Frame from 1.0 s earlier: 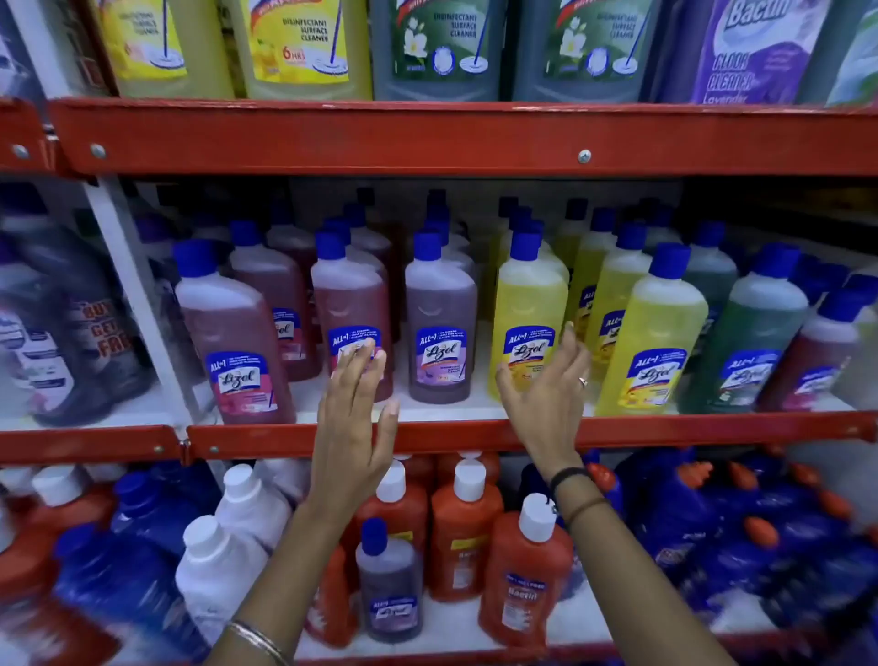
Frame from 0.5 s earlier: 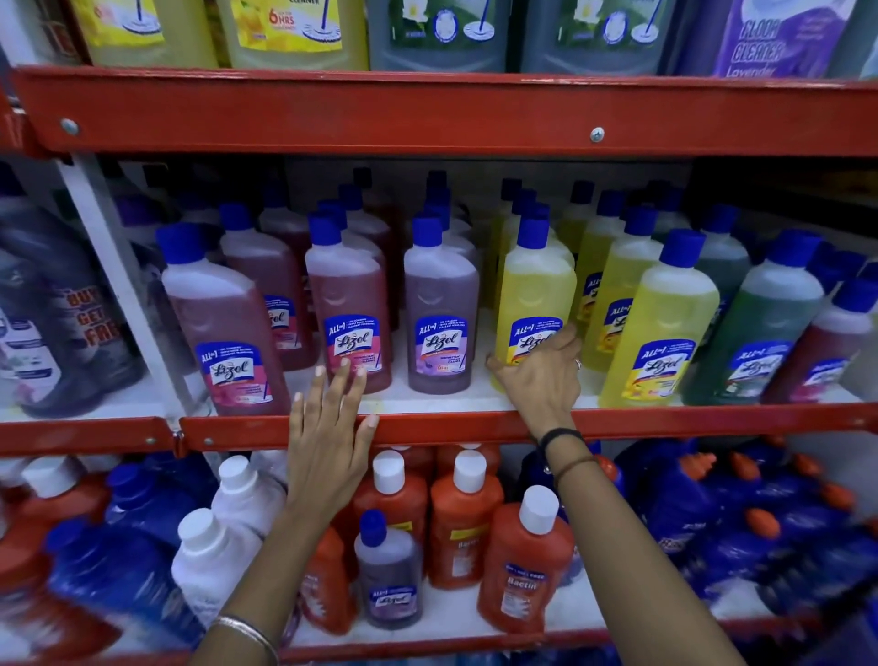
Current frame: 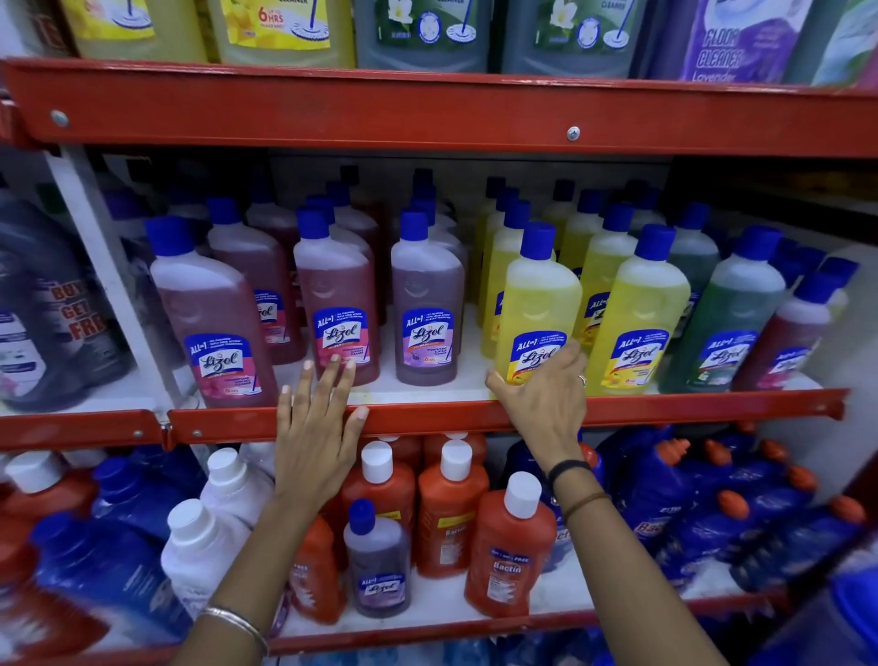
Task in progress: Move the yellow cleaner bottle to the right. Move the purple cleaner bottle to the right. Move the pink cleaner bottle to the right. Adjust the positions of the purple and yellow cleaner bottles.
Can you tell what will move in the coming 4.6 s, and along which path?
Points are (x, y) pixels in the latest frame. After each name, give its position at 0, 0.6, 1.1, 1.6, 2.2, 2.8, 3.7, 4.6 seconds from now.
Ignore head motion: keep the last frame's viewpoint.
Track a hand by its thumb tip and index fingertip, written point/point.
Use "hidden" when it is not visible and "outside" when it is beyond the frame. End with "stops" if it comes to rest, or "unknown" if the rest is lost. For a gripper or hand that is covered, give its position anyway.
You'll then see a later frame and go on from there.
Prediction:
purple Lizol cleaner bottle: (427, 303) (427, 303) (432, 302) (436, 314) stops
pink Lizol cleaner bottle: (336, 302) (336, 302) (336, 302) (336, 302) (335, 297) (340, 306) (328, 321) (322, 319)
left hand: (362, 404)/(348, 364) (348, 418)/(335, 377) (354, 421)/(336, 376) (349, 428)/(333, 380) (298, 455)/(282, 403) (297, 458)/(280, 403) (317, 412)/(289, 342) (335, 399)/(328, 361)
right hand: (489, 370)/(572, 339) (397, 350)/(464, 311) (391, 355)/(461, 330) (395, 374)/(470, 343) (300, 349)/(374, 318) (302, 369)/(383, 330) (351, 365)/(369, 343) (452, 372)/(474, 338)

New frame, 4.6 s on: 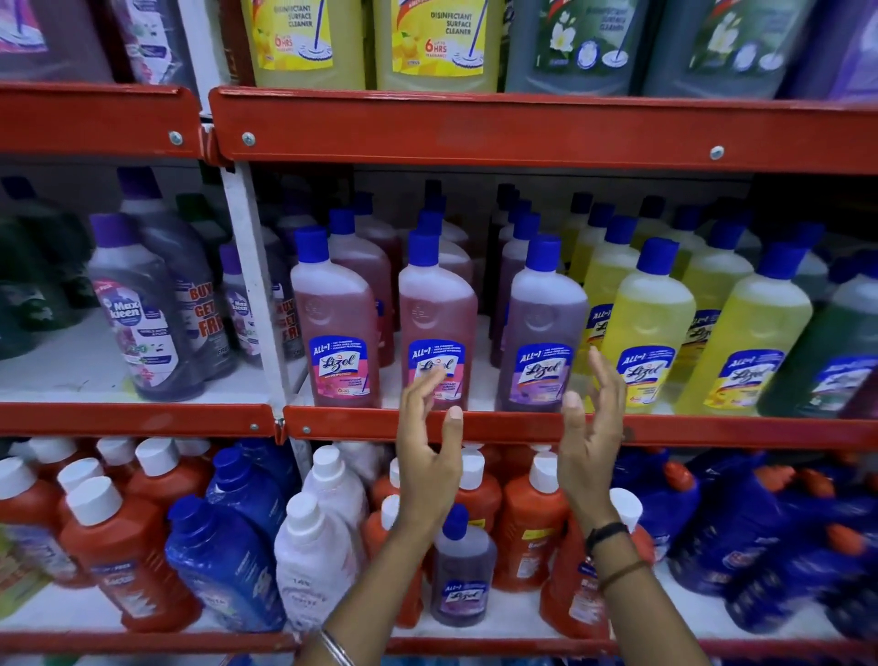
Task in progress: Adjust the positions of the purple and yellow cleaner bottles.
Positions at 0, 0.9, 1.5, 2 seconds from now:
left hand: (454, 404)/(445, 367) (497, 369)/(510, 345) (631, 368)/(613, 343) (639, 360)/(598, 343)
right hand: (574, 384)/(584, 351) (616, 375)/(569, 355) (731, 373)/(673, 345) (743, 371)/(678, 350)

